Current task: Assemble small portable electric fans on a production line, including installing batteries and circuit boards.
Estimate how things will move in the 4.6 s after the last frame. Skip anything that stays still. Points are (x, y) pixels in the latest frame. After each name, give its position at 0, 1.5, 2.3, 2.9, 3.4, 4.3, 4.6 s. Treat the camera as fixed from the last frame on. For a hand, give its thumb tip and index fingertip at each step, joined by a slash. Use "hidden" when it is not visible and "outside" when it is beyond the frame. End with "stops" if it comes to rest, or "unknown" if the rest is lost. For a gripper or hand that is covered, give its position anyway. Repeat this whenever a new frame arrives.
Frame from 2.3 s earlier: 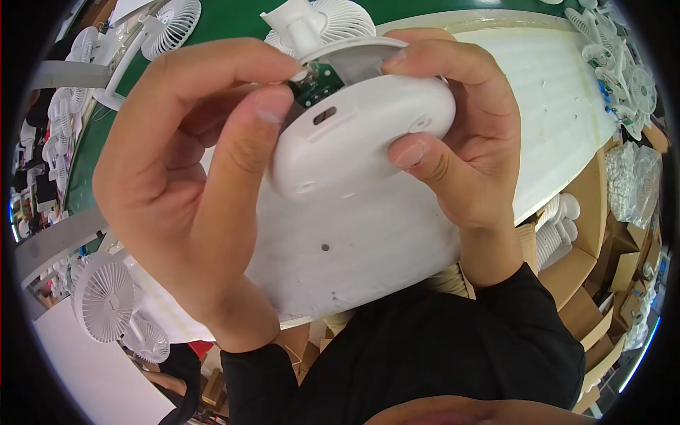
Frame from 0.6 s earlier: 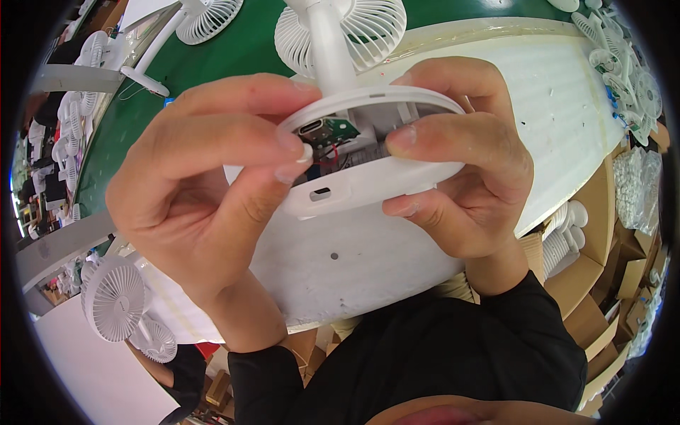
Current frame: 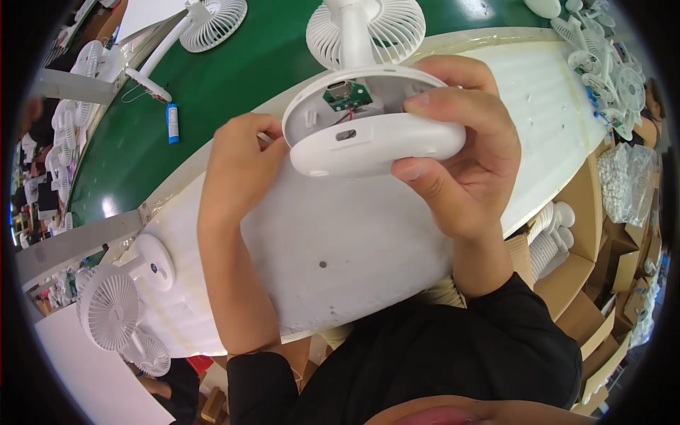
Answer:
white portable fan: (359, 60) (389, 44) (396, 54) (312, 130) (170, 328) hidden hidden
white round base cover: (374, 145) (421, 121) (412, 108) (348, 217) (238, 387) (116, 415) (123, 417)
left hand: (277, 148)/(280, 144) (375, 189)/(375, 53) (386, 162)/(360, 78) (338, 269)/(288, 175) (125, 373)/(155, 313) unknown
right hand: (381, 184)/(401, 111) (471, 130)/(460, 66) (452, 122)/(459, 49) (353, 245)/(359, 135) (274, 375)/(254, 406) outside/(80, 359) outside/(58, 343)

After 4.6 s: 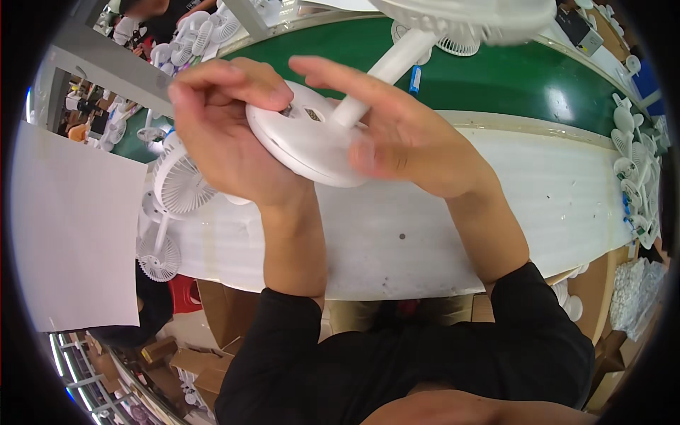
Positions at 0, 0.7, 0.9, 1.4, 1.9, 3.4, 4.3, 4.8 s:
white portable fan: (372, 85) (384, 82) (383, 89) (389, 86) (420, 84) (557, 86) (572, 112) (572, 112)
white round base cover: (295, 163) (292, 166) (283, 172) (306, 188) (321, 160) (535, 81) (545, 98) (545, 98)
white portable fan with circuit boards: (441, 45) (441, 45) (441, 45) (441, 45) (441, 45) (441, 45) (416, 72) (406, 74)
blue cylindrical battery: (414, 80) (414, 80) (414, 80) (414, 80) (414, 80) (414, 80) (400, 138) (418, 133)
left hand: (166, 103)/(229, 62) (217, 151)/(314, 127) (185, 98)/(274, 87) (220, 193)/(328, 178) (197, 169)/(318, 97) (400, 55)/(411, 46) (391, 76)/(375, 57) (381, 70)/(378, 59)
right hand: (345, 161)/(300, 68) (341, 194)/(312, 97) (355, 213)/(315, 83) (351, 239)/(308, 88) (353, 252)/(324, 49) (543, 87)/(553, 74) (438, 57)/(436, 56) (423, 67)/(424, 56)

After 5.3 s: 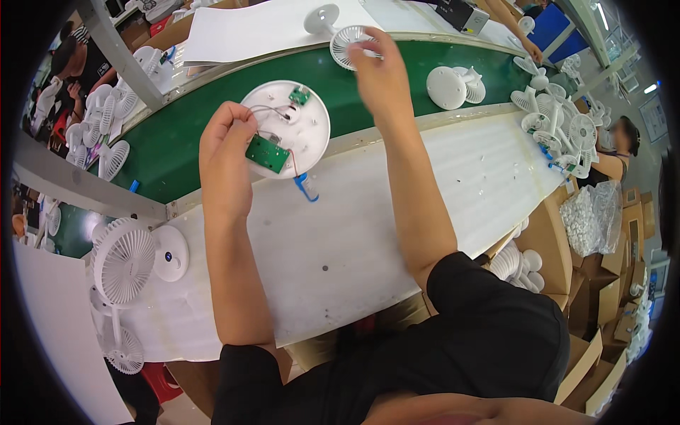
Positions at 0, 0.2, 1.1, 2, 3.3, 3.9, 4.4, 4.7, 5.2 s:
white portable fan with circuit boards: (285, 127) (300, 155) (261, 216) (351, 287) stops
blue cylindrical battery: (305, 187) (278, 217) (243, 275) (303, 350) stops
white portable fan: (345, 40) (349, 51) (411, 209) (478, 295) (523, 415) outside outside (150, 424) hidden
white round base cover: hidden hidden (355, 176) (391, 217) (433, 217) stops
left hand: (254, 126)/(256, 123) (271, 154)/(268, 150) (251, 244)/(259, 236) (377, 396)/(386, 394) (473, 420)/(480, 394) outside outside outside (111, 398)/(118, 398)
right hand: (348, 57)/(359, 42) (376, 62)/(386, 62) (412, 187)/(406, 147) (450, 272)/(448, 262) (580, 364)/(577, 356) outside (244, 421)/(239, 416) (231, 416)/(227, 411) (210, 403)/(207, 399)

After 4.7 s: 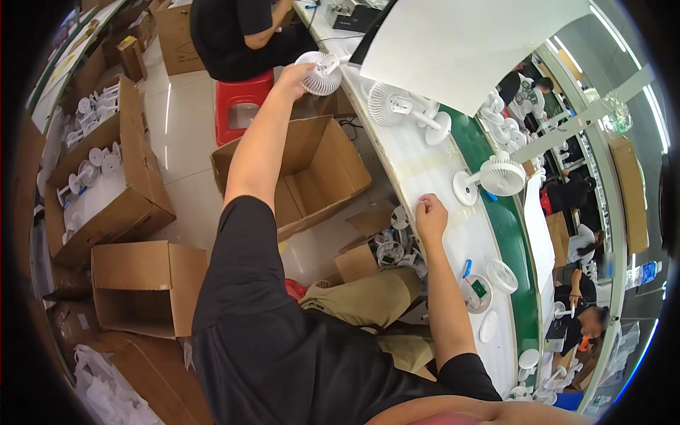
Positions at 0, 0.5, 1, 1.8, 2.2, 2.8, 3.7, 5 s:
white portable fan with circuit boards: (484, 289) (484, 289) (484, 289) (484, 289) (495, 268) (535, 257) (537, 258) (541, 253)
blue cylindrical battery: (466, 269) (466, 269) (466, 269) (466, 269) (485, 273) (513, 277) (520, 271) (517, 269)
left hand: (299, 67)/(297, 68) (346, 34)/(333, 41) (357, 42)/(343, 35) (500, 253)/(507, 248) (499, 259)/(507, 258) (554, 259)/(560, 254) (554, 248)/(560, 248) (556, 246)/(558, 250)
right hand: (422, 205)/(420, 201) (427, 187)/(425, 185) (434, 182)/(433, 180) (552, 270)/(554, 264) (512, 286)/(512, 281) (559, 253)/(557, 251) (558, 255)/(560, 253) (557, 283)/(558, 282)

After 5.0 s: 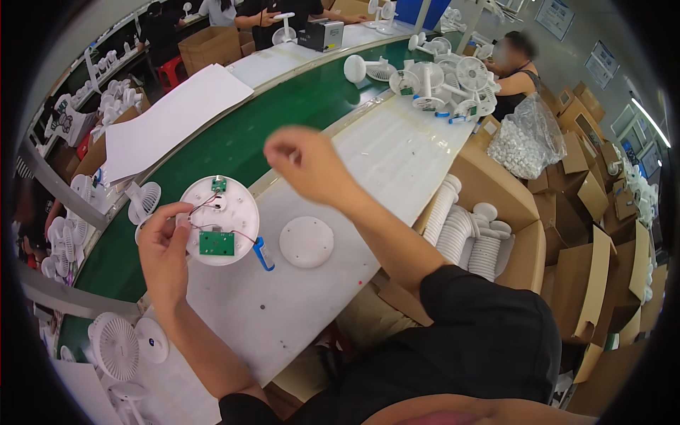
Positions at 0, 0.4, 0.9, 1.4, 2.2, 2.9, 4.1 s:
white portable fan with circuit boards: (216, 220) (224, 273) (291, 339) (296, 332) (312, 329) (303, 331) (306, 347)
blue cylindrical battery: (263, 254) (279, 259) (339, 319) (348, 315) (315, 323) (298, 326) (300, 341)
white round base cover: (306, 241) (313, 257) (351, 248) (372, 293) (372, 293) (372, 293) (323, 277)
left hand: (183, 223)/(189, 209) (216, 322)/(199, 296) (315, 398)/(281, 391) (319, 399)/(286, 392) (330, 402)/(297, 395) (327, 394)/(310, 386) (322, 411)/(286, 405)
right hand: (275, 160)/(271, 153) (310, 276)/(309, 234) (363, 256)/(355, 224) (395, 353)/(371, 343) (363, 378)/(354, 371) (346, 365)/(341, 360) (335, 279)/(324, 251)

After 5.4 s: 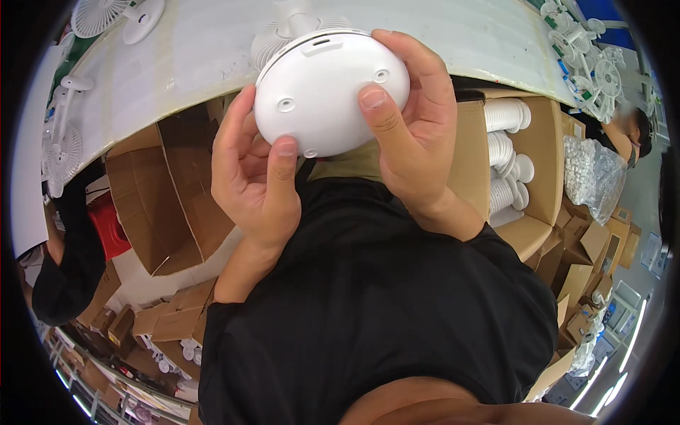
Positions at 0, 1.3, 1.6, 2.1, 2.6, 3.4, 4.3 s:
white portable fan with circuit boards: (303, 32) (344, 113) (343, 157) (361, 145) (363, 212) (332, 201) (328, 193)
white round base cover: (331, 96) (329, 179) (278, 240) (273, 199) (295, 240) (268, 263) (269, 262)
left hand: (287, 140)/(243, 88) (230, 167)/(299, 131) (118, 186)/(174, 160) unknown
right hand: (360, 98)/(372, 40) (348, 196)/(343, 158) (328, 261)/(306, 207) (340, 215)/(282, 136) (353, 258)/(294, 183) (301, 273)/(253, 185) (297, 279)/(246, 171)

